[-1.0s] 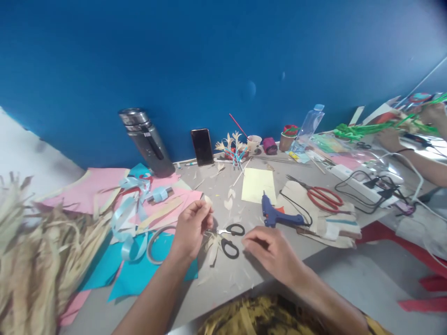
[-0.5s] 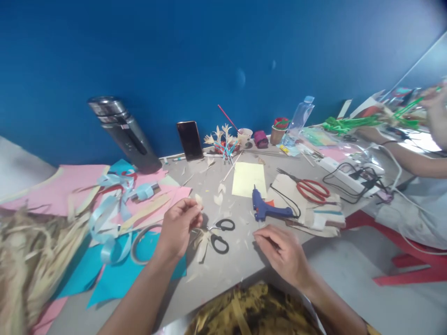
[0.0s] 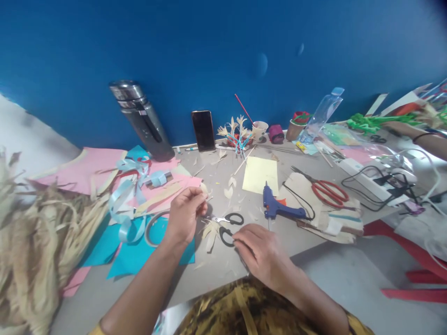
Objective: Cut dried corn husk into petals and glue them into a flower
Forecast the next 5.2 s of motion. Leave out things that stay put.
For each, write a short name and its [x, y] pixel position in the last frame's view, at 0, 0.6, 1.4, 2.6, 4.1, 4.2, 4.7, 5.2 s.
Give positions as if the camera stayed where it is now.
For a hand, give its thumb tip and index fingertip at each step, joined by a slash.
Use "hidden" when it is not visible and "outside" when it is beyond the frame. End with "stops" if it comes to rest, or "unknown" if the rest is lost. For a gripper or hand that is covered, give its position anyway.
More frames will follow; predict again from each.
thin pale stick: hidden hidden hidden hidden [241, 251] [244, 249] [228, 263] [211, 247]
left hand: [209, 195]/[203, 197] [200, 189]/[195, 193] [216, 206]/[216, 208] [203, 204]/[205, 207] [231, 264]/[231, 269] [203, 231]/[206, 240] [180, 180]/[179, 179] [164, 173]/[161, 174]
right hand: [238, 242]/[233, 244] [236, 218]/[235, 224] [218, 275]/[229, 291] [227, 272]/[230, 288] [247, 236]/[254, 250] [248, 235]/[253, 248] [229, 250]/[238, 265] [219, 228]/[219, 239]

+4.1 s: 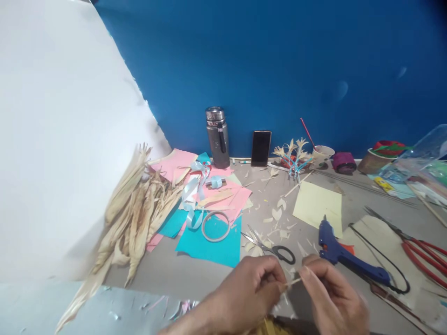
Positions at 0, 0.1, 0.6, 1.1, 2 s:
thin pale stick: [293, 281] [297, 281] [273, 287] [257, 261] [264, 227]
left hand: [280, 289]/[281, 295] [254, 241]/[256, 252] [234, 186]/[233, 185] [226, 177]/[222, 177] [275, 231]/[271, 227]
right hand: [304, 268]/[309, 288] [305, 266]/[308, 286] [277, 273]/[285, 295] [268, 245]/[265, 257] [270, 243]/[269, 256]

